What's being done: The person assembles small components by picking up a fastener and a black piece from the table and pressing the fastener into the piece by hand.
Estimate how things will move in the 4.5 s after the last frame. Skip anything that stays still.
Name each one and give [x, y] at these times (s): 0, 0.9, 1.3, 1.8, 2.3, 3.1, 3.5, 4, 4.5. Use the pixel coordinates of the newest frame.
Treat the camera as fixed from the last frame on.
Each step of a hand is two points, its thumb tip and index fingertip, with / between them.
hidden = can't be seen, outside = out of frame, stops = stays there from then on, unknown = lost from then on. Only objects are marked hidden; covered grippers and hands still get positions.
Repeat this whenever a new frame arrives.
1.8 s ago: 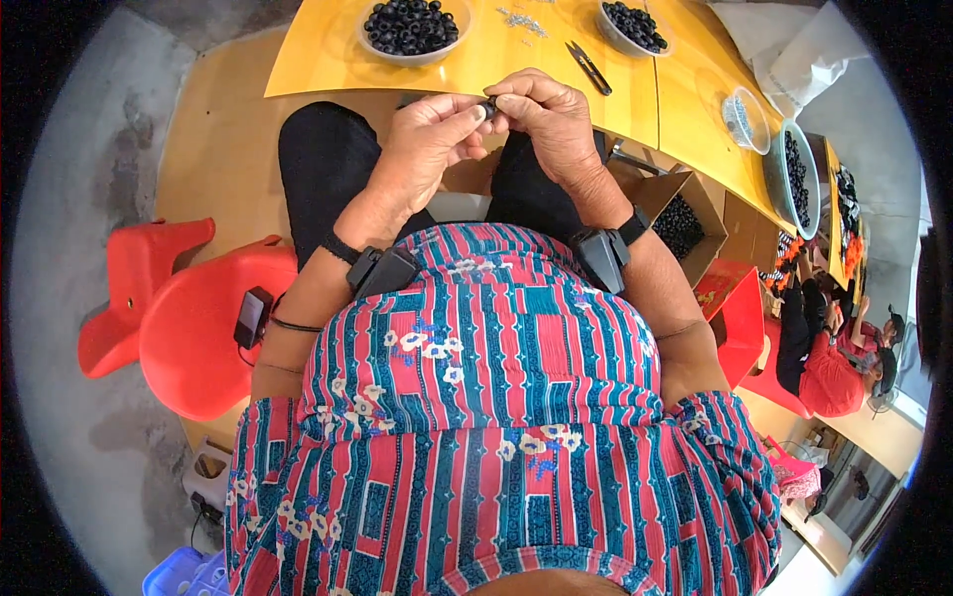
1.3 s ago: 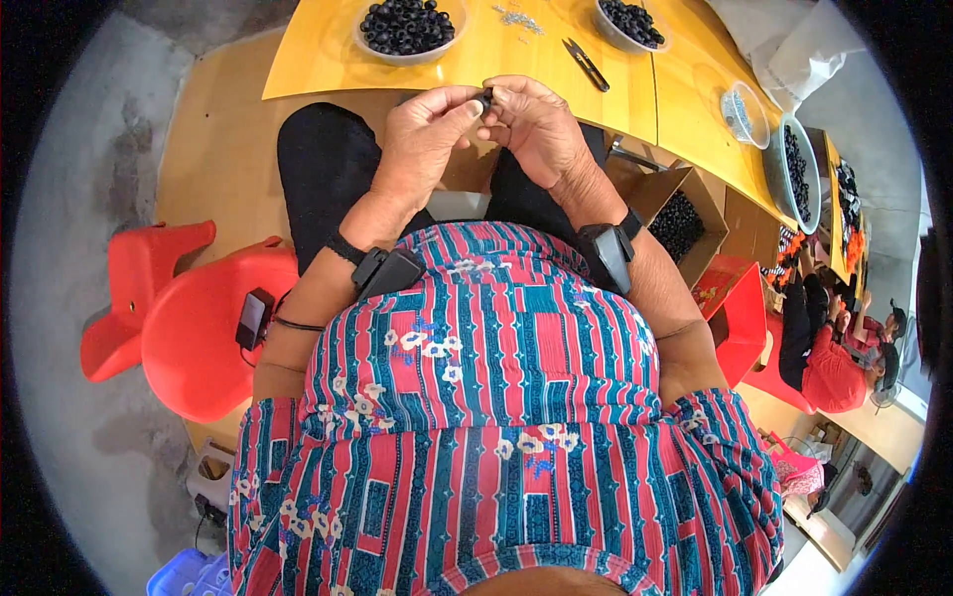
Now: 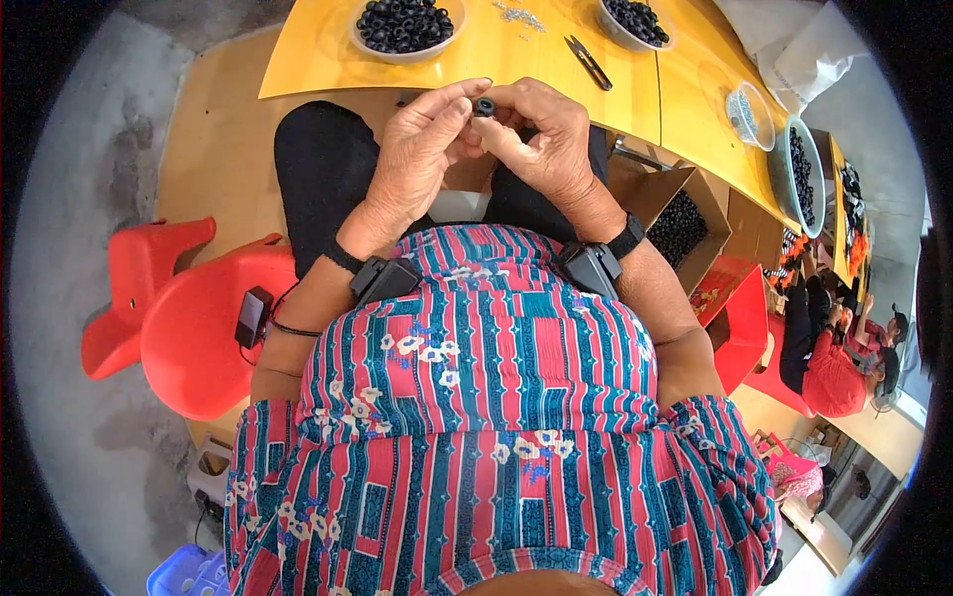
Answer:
left hand: [460, 102]/[483, 89] [496, 131]/[504, 96] [489, 123]/[491, 92] [472, 114]/[475, 106] [470, 113]/[481, 111] [469, 111]/[479, 106] [467, 111]/[477, 107] stops
right hand: [479, 127]/[487, 103] [478, 134]/[489, 106] [502, 103]/[489, 120] stops

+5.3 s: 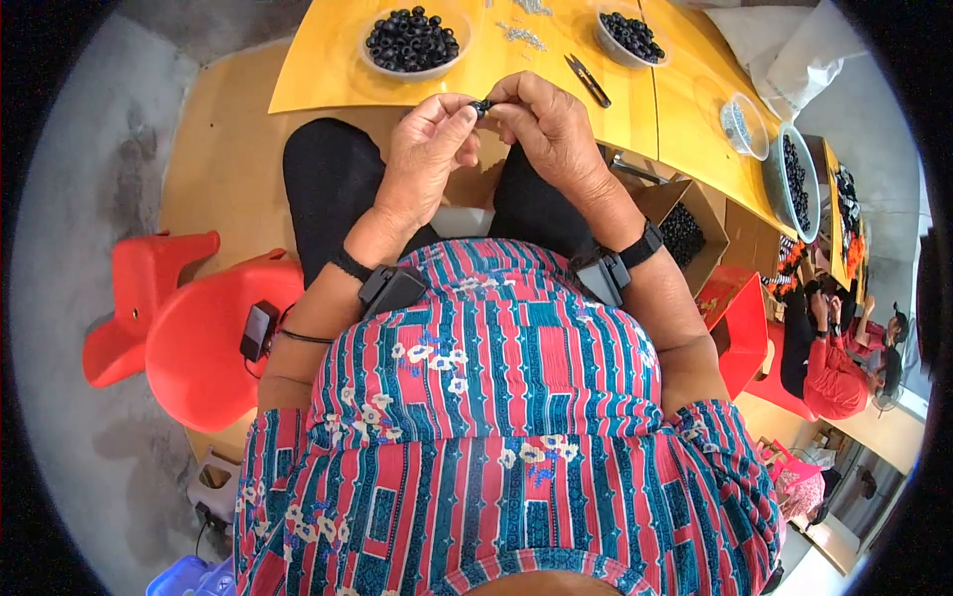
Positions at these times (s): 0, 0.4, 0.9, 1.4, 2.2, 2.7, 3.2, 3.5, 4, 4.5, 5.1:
small round black plastic piece: [481, 107] [487, 94] [487, 97] [500, 113] [501, 115] [502, 114] [492, 112] [492, 113] stops
left hand: [469, 112]/[479, 107] [477, 98]/[484, 99] [479, 96]/[484, 104] [491, 121]/[501, 116] [491, 127]/[499, 115] [496, 123]/[501, 115] [491, 121]/[495, 112] [489, 122]/[495, 115] [485, 123]/[492, 108] [483, 121]/[490, 112] [484, 125]/[492, 117]
right hand: [502, 108]/[501, 103] [505, 96]/[511, 82] [497, 103]/[499, 91] [513, 112]/[502, 106] [520, 110]/[508, 105] [513, 119]/[516, 112] [509, 113]/[501, 108] [507, 115]/[502, 103] [512, 110]/[501, 102] [510, 112]/[501, 103] [510, 115]/[506, 110]

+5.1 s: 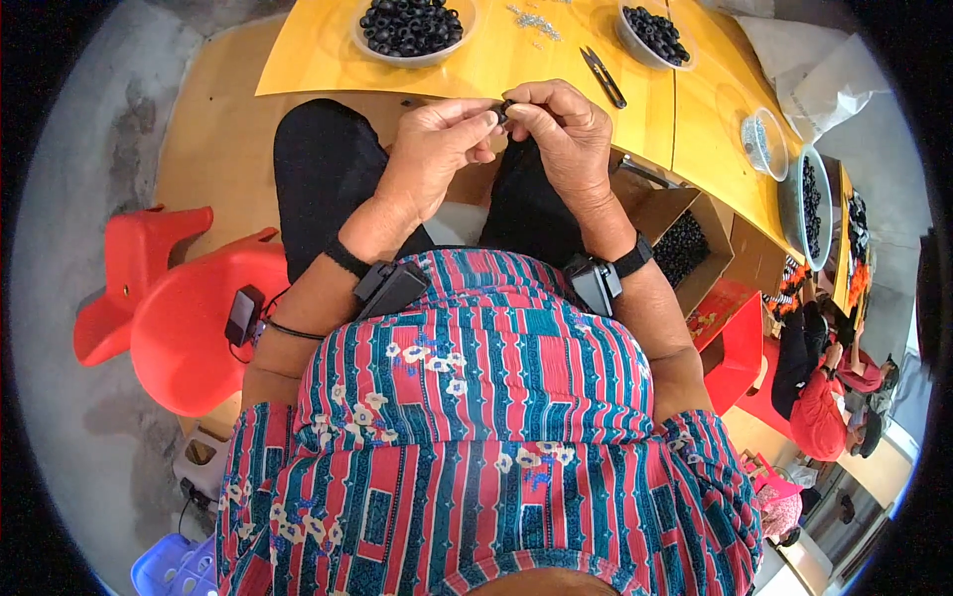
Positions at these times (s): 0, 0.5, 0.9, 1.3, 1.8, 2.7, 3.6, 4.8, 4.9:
right hand: [517, 109]/[513, 102] [518, 109]/[512, 100] [519, 101]/[511, 100] [521, 96]/[510, 90] [518, 101]/[505, 94] [520, 101]/[507, 97] [520, 99]/[498, 120] [514, 107]/[502, 98] [514, 106]/[503, 97]

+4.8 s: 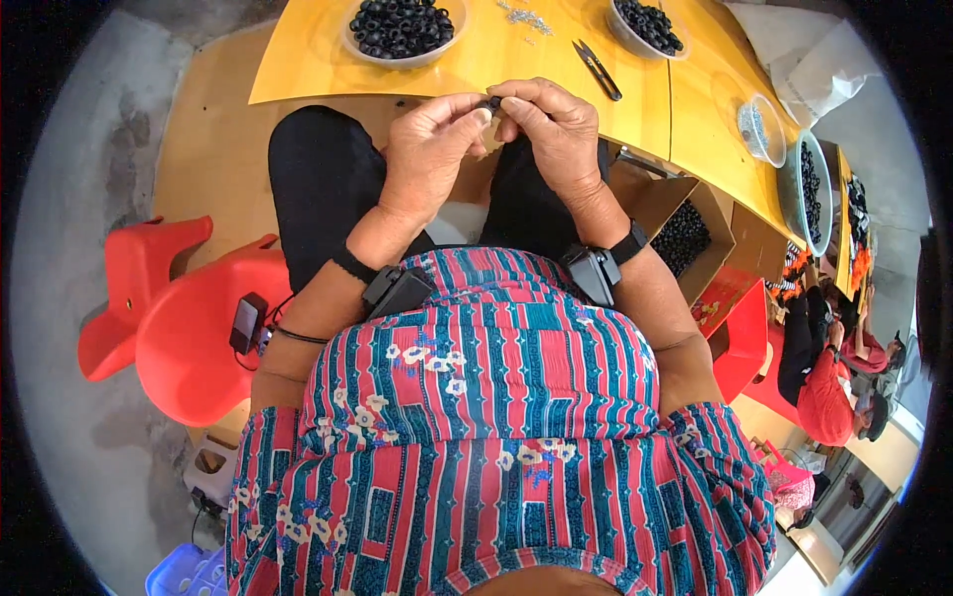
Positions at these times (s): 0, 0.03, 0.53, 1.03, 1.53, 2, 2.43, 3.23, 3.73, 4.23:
small round black plastic piece: [490, 104] [490, 104] [491, 105] [492, 108] [469, 120] [439, 120] [442, 138] [460, 165] [451, 145] [453, 139]
tiny silver metal pin: hidden hidden hidden hidden [481, 119] [460, 123] [497, 41] [565, 51] [552, 49] hidden
left hand: [483, 116]/[488, 106] [483, 115]/[489, 105] [486, 116]/[491, 103] [489, 120]/[494, 104] [476, 133]/[487, 115] [443, 127]/[456, 116] [441, 146]/[458, 137] [461, 171]/[475, 163] [453, 158]/[462, 138] [455, 154]/[463, 139]
right hand: [508, 103]/[496, 95] [508, 103]/[496, 94] [509, 101]/[499, 95] [514, 95]/[490, 118] [487, 124]/[485, 147] [476, 124]/[473, 138] [514, 48]/[511, 44] [573, 53]/[579, 47] [560, 52]/[566, 49] [566, 49]/[571, 41]

